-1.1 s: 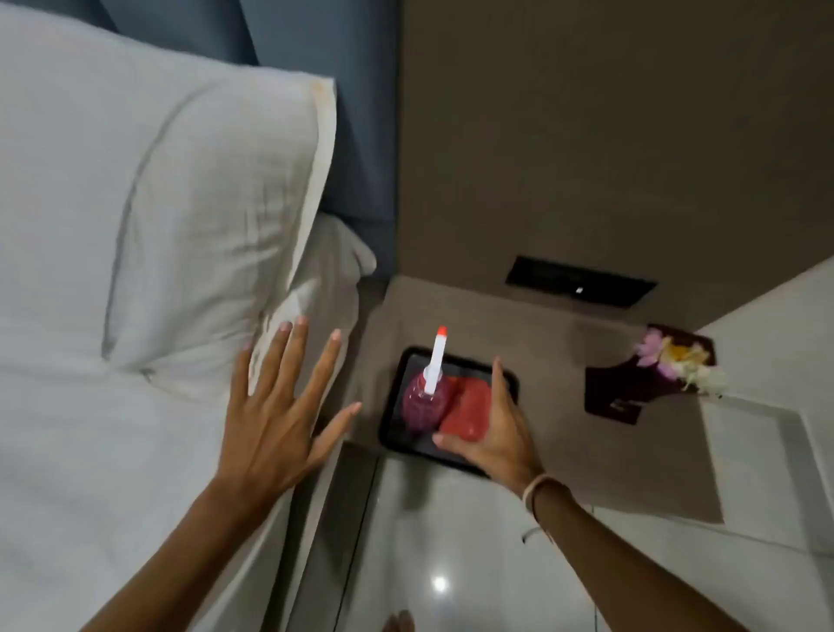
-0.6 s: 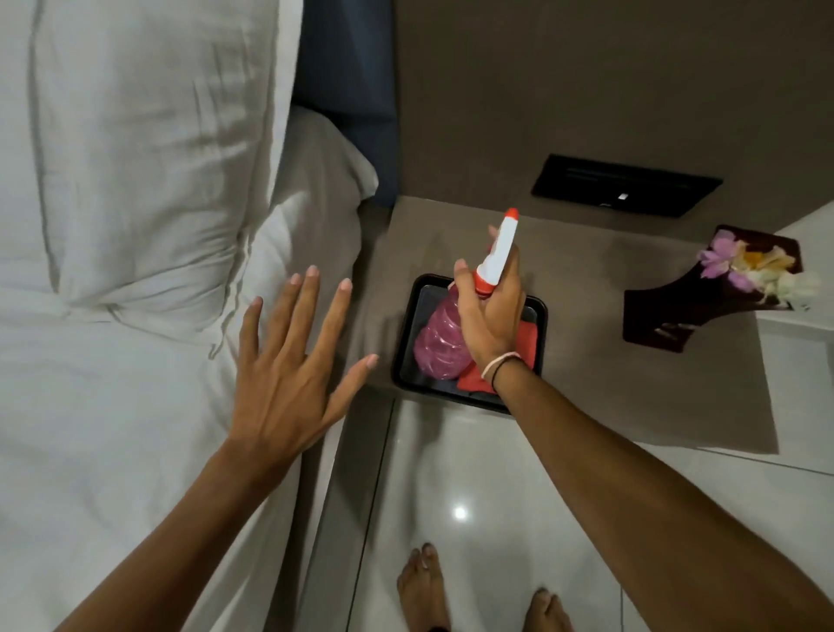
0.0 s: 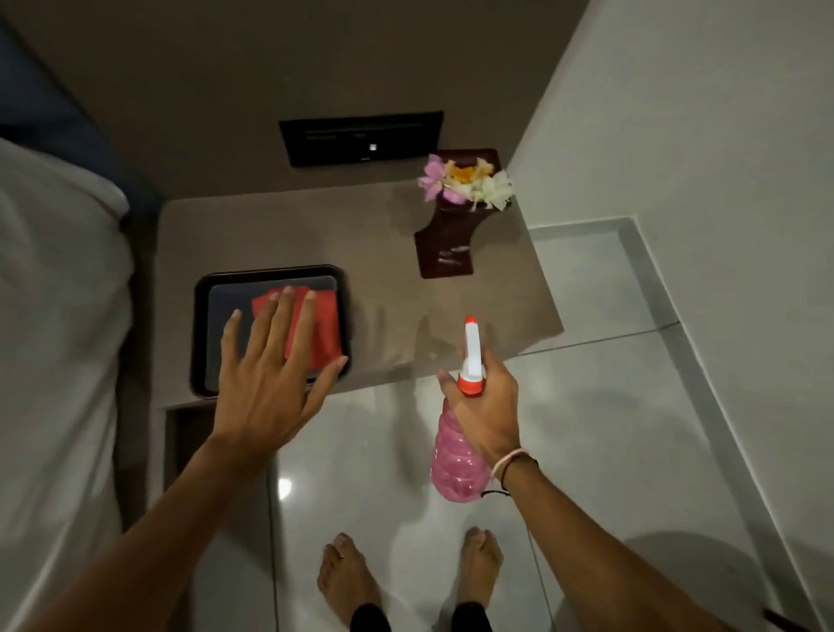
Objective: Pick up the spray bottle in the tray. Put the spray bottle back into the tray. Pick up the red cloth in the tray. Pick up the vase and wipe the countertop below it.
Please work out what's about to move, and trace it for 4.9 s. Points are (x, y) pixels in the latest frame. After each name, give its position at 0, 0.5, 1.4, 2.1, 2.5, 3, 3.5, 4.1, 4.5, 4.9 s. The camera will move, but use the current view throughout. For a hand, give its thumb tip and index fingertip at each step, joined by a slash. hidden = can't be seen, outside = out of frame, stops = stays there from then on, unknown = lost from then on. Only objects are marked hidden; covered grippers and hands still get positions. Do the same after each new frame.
pink spray bottle: (461, 437) (461, 438) (168, 312) (191, 296) stops
red cloth: (302, 327) (302, 327) (302, 327) (302, 327) (301, 326) (393, 330) (497, 354) (471, 357) (472, 336) (443, 255)
dark red vase with flowers: (455, 219) (455, 219) (455, 219) (455, 219) (455, 219) (455, 219) (455, 219) (460, 231) (442, 240) (450, 216)
left hand: (339, 361)/(301, 300) (336, 366)/(297, 311) (121, 396)/(63, 349) (233, 385)/(221, 369) (292, 329)/(266, 338) (387, 333)/(382, 314) (517, 209)/(499, 153) (490, 226)/(500, 178) (476, 218)/(487, 172) (475, 191)/(481, 153)
right hand: (437, 373)/(456, 361) (426, 374)/(444, 372) (128, 281)/(166, 243) (311, 325)/(319, 289) (332, 331)/(325, 299) (415, 307)/(386, 314) (510, 349)/(498, 334) (482, 349)/(474, 340) (474, 328)/(484, 321) (423, 271)/(436, 233)

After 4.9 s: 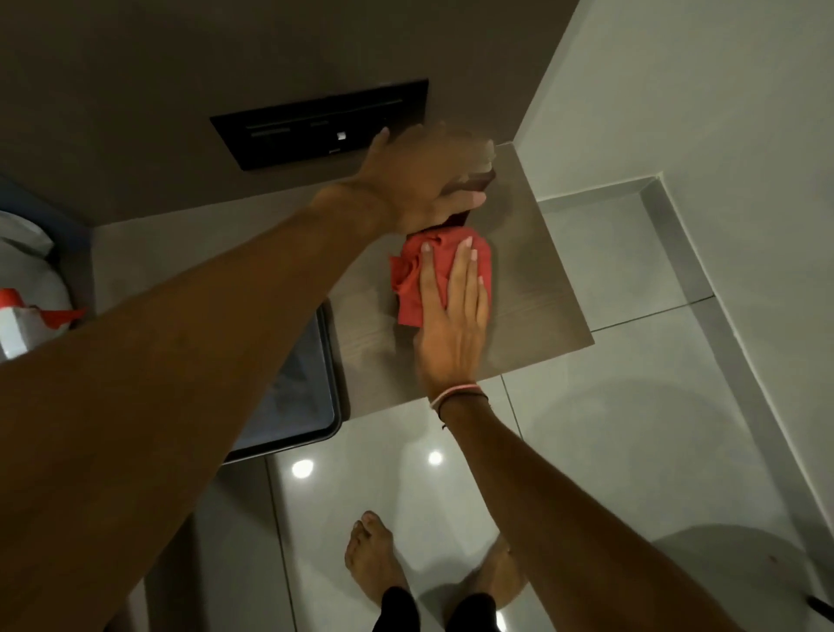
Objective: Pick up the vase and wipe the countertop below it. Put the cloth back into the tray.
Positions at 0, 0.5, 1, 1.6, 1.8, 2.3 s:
red cloth: (440, 276) (443, 351) (440, 329) (469, 401) (491, 428) (383, 411)
dark red vase with flowers: (446, 219) (437, 247) (437, 236) (444, 274) (449, 264) (449, 264)
left hand: (477, 196)/(482, 139) (479, 204)/(483, 144) (477, 201)/(479, 143) (490, 260)/(497, 190) (495, 285)/(498, 212) (322, 372)/(358, 378)
right hand: (418, 301)/(430, 249) (434, 373)/(454, 338) (416, 358)/(418, 307) (469, 407)/(478, 377) (499, 427)/(495, 397) (432, 375)/(400, 360)

